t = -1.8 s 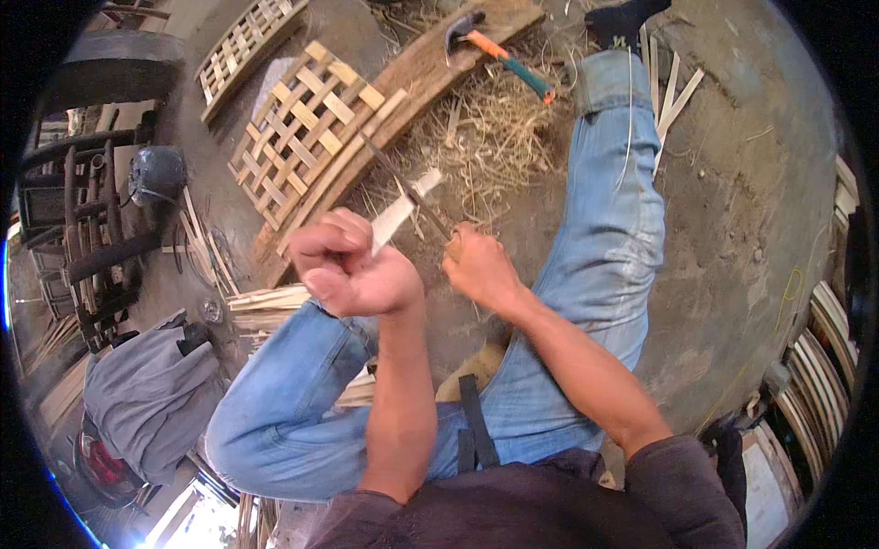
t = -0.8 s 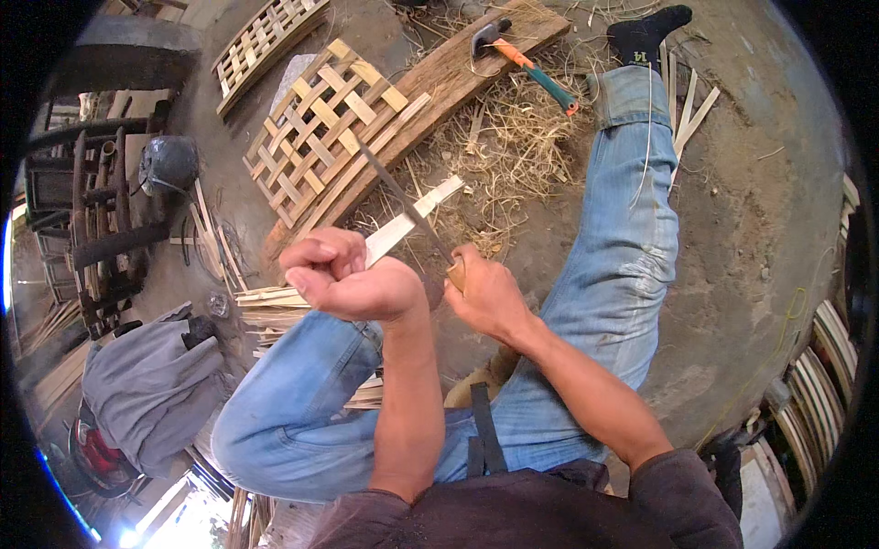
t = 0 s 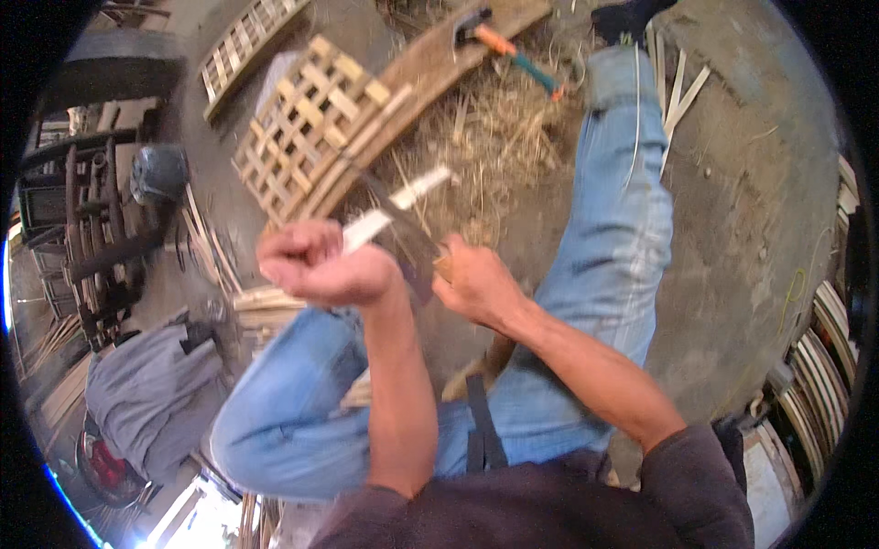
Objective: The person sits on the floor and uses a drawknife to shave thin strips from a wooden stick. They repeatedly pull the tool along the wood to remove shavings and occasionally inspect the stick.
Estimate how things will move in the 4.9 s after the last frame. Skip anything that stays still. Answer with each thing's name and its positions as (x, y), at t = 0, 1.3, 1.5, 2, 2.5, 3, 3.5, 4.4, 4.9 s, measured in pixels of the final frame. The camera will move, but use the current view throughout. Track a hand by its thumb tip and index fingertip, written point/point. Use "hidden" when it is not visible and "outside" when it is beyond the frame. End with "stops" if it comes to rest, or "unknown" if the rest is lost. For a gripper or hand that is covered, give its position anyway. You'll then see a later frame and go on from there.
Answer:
pale flat bamboo strip: (374, 221) (408, 213) (406, 214) (372, 223) (364, 226) (369, 224) (399, 222) (379, 230) (370, 234)
long knife with wooden handle: (404, 221) (467, 234) (475, 227) (411, 210) (410, 221) (419, 218) (380, 251) (391, 232) (383, 232)
left hand: (261, 267)/(306, 245) (295, 278)/(344, 246) (296, 281)/(345, 248) (240, 271)/(282, 245) (239, 270)/(279, 247) (252, 264)/(293, 244) (282, 271)/(320, 254) (298, 266)/(306, 259) (289, 268)/(300, 260)
right hand: (445, 274)/(452, 254) (463, 253)/(469, 234) (471, 247)/(478, 232) (439, 272)/(444, 249) (439, 273)/(448, 254) (455, 266)/(457, 248) (422, 306)/(439, 279) (446, 276)/(451, 264) (433, 276)/(441, 255)

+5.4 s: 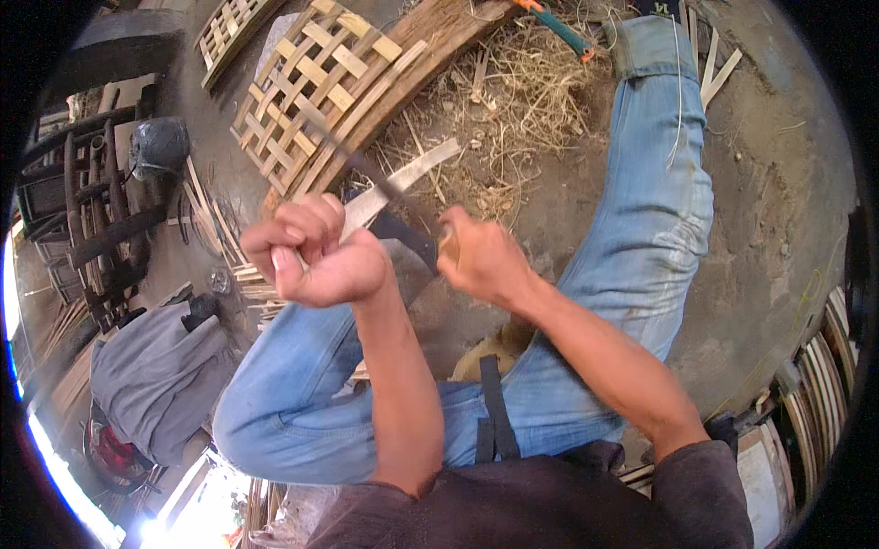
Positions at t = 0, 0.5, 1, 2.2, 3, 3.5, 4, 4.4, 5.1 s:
long knife with wooden handle: (398, 200) (418, 238) (368, 214) (394, 201) (363, 223) (374, 221) (399, 210) (417, 198) (480, 205)
left hand: (271, 247)/(285, 236) (260, 250)/(273, 244) (260, 251)/(272, 242) (253, 253)/(265, 239) (232, 250)/(238, 235) (237, 248)/(238, 240) (241, 248)/(240, 236) (243, 247)/(242, 237) (277, 245)/(272, 227)
right hand: (451, 237)/(459, 215) (424, 260)/(443, 241) (428, 258)/(437, 232) (443, 249)/(451, 223) (407, 286)/(422, 267) (434, 255)/(444, 238) (456, 246)/(464, 227) (462, 237)/(470, 221) (475, 222)/(485, 209)

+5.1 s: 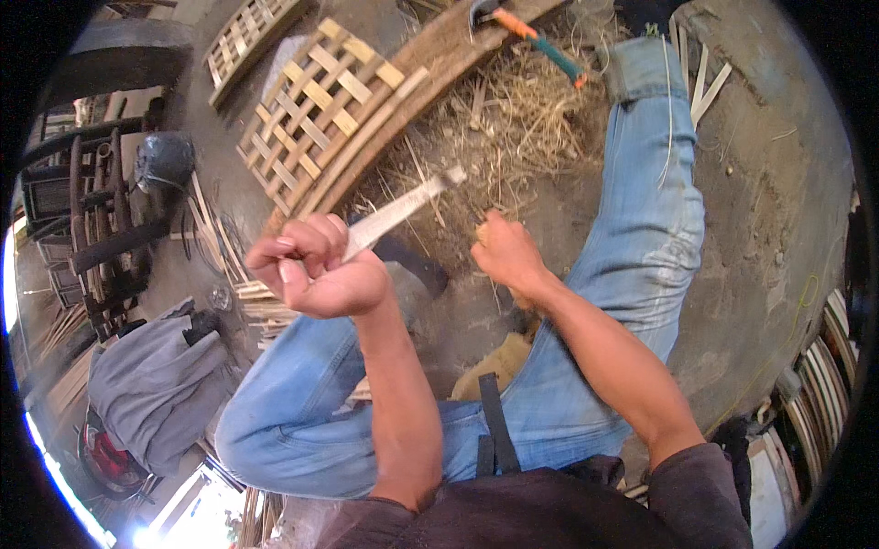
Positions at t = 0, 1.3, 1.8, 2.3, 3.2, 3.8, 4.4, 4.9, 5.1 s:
pale flat bamboo strip: (380, 221) (432, 325) (469, 345) (472, 349) (487, 355) (501, 367) (499, 380) (482, 389) (465, 378)
long knife with wooden handle: (477, 226) (424, 268) (479, 327) (491, 328) (498, 369) (515, 246) (528, 243) (516, 325) (572, 214)
left hand: (286, 259)/(282, 241) (435, 394)/(475, 391) (475, 404)/(495, 414) (488, 405)/(503, 415) (494, 409)/(510, 420) (499, 434)/(513, 446) (489, 440)/(527, 444) (479, 427)/(500, 442) (463, 418)/(487, 431)
right hand: (472, 243)/(482, 231) (494, 302)/(490, 281) (546, 342)/(539, 333) (550, 356)/(554, 344) (562, 346)/(558, 343) (584, 279)/(582, 263) (508, 319)/(518, 294) (580, 347)/(573, 334) (565, 244)/(576, 226)

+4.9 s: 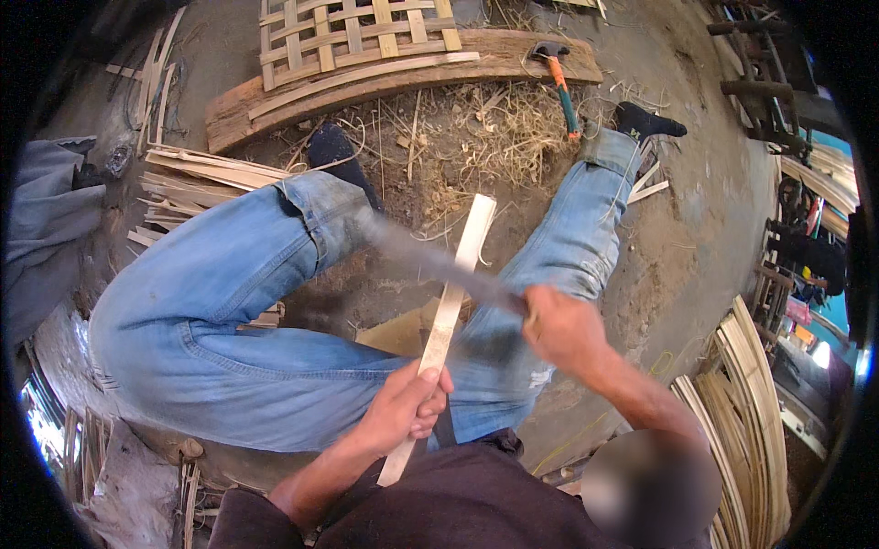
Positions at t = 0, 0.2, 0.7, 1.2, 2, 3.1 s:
pale flat bamboo strip: (442, 329) (439, 309) (417, 182) (472, 138) (442, 146) (442, 151)
long knife with wooden handle: (474, 283) (563, 210) (508, 91) (491, 72) (446, 243) (440, 237)
left hand: (434, 368)/(447, 390) (429, 352)/(444, 372) (382, 229)/(380, 199) (513, 93)/(503, 76) (402, 110)/(393, 91) (395, 107)/(384, 93)
right hand: (527, 316)/(528, 301) (550, 229)/(561, 221) (427, 155)/(452, 125) (451, 153)/(465, 127) (471, 318)/(479, 291) (452, 307)/(461, 281)

